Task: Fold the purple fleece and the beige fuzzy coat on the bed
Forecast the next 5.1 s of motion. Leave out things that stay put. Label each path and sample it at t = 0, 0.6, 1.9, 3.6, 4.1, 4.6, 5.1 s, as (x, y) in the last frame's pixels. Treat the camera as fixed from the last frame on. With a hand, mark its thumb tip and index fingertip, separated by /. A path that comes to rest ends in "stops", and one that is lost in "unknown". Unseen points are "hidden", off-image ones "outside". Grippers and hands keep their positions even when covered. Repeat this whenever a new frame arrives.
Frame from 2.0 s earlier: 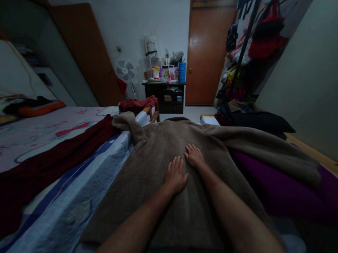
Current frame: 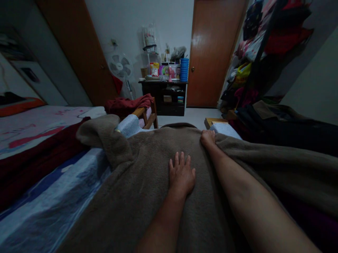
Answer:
beige fuzzy coat: (177, 176) (177, 177) (181, 183) hidden (172, 176) (173, 174) (174, 178)
right hand: (204, 134)/(202, 134) (205, 131)/(203, 131) (185, 156)/(186, 147) (177, 159)/(179, 150) stops

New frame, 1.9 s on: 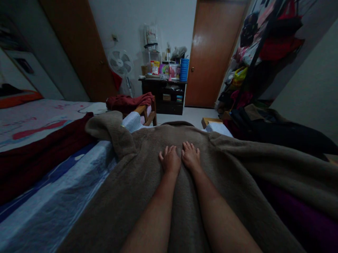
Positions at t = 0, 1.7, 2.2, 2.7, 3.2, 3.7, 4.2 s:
beige fuzzy coat: (178, 174) hidden (170, 169) (171, 168) (172, 172) stops
right hand: (182, 151)/(183, 144) (175, 153)/(178, 146) stops

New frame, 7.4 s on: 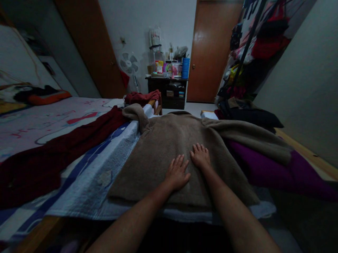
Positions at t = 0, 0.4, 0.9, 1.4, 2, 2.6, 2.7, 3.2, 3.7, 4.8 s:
beige fuzzy coat: (178, 149) (178, 149) (178, 149) (178, 149) (178, 149) (178, 149) (178, 149) (178, 149) (174, 150) (172, 151)
left hand: (190, 175)/(188, 161) (189, 180)/(189, 166) (190, 193)/(190, 174) (180, 171)/(179, 159) (182, 170)/(177, 159) unknown
right hand: (191, 151)/(194, 145) (193, 162)/(196, 153) (192, 182)/(195, 168) (191, 179)/(190, 167) (194, 172)/(196, 162) (203, 183)/(202, 172) (210, 175)/(208, 167) (242, 155)/(241, 148) (256, 148)/(251, 145) (193, 167)/(189, 164)

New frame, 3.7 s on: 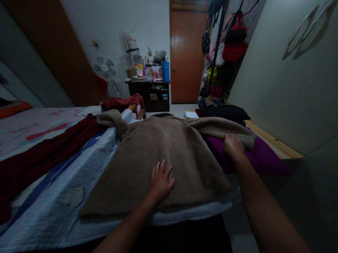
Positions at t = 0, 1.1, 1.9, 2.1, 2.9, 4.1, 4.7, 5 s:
beige fuzzy coat: (160, 153) (158, 154) (158, 156) (157, 157) (152, 157) stops
right hand: (228, 140)/(224, 138) (175, 166)/(172, 164) (205, 166)/(205, 151) (202, 169)/(198, 154) (175, 187)/(175, 177) (177, 174)/(178, 162) (179, 160)/(179, 156) (171, 155)/(175, 150)

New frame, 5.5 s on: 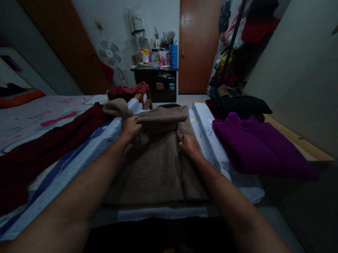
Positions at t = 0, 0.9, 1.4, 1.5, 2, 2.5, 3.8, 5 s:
beige fuzzy coat: (156, 150) (156, 151) (156, 151) (156, 151) (156, 151) (162, 144) (161, 139) (162, 140)
left hand: (141, 124)/(142, 121) (193, 187)/(192, 167) (190, 185)/(192, 170) (190, 185)/(191, 172) (182, 154)/(186, 155) (174, 129)/(172, 124) (153, 122)/(155, 122) (168, 132)/(166, 126)
right hand: (183, 143)/(183, 140) (185, 152)/(185, 144) (191, 166)/(190, 155) (191, 164)/(190, 153) (181, 138)/(184, 132) (180, 131)/(182, 125) (177, 115)/(180, 113) (181, 115)/(182, 112)

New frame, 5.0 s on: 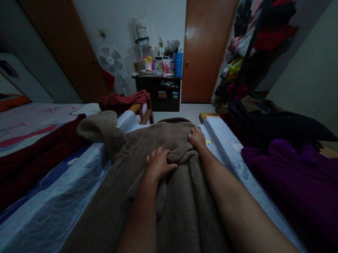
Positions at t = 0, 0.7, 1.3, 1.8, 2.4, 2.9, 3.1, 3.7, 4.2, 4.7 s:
beige fuzzy coat: (165, 174) (167, 176) (168, 173) (167, 172) (165, 175) (161, 183) (162, 184) (162, 184) (159, 188) (157, 191)
left hand: (175, 166)/(171, 154) (173, 162)/(171, 152) (173, 161)/(170, 152) (172, 162)/(170, 152) (164, 162)/(160, 148) (158, 156)/(159, 152) (157, 157)/(156, 156) (165, 157)/(166, 155) (137, 205)/(143, 174) (107, 185)/(115, 172)
right hand: (191, 135)/(192, 130) (188, 143)/(194, 138) (202, 128)/(200, 126) unknown

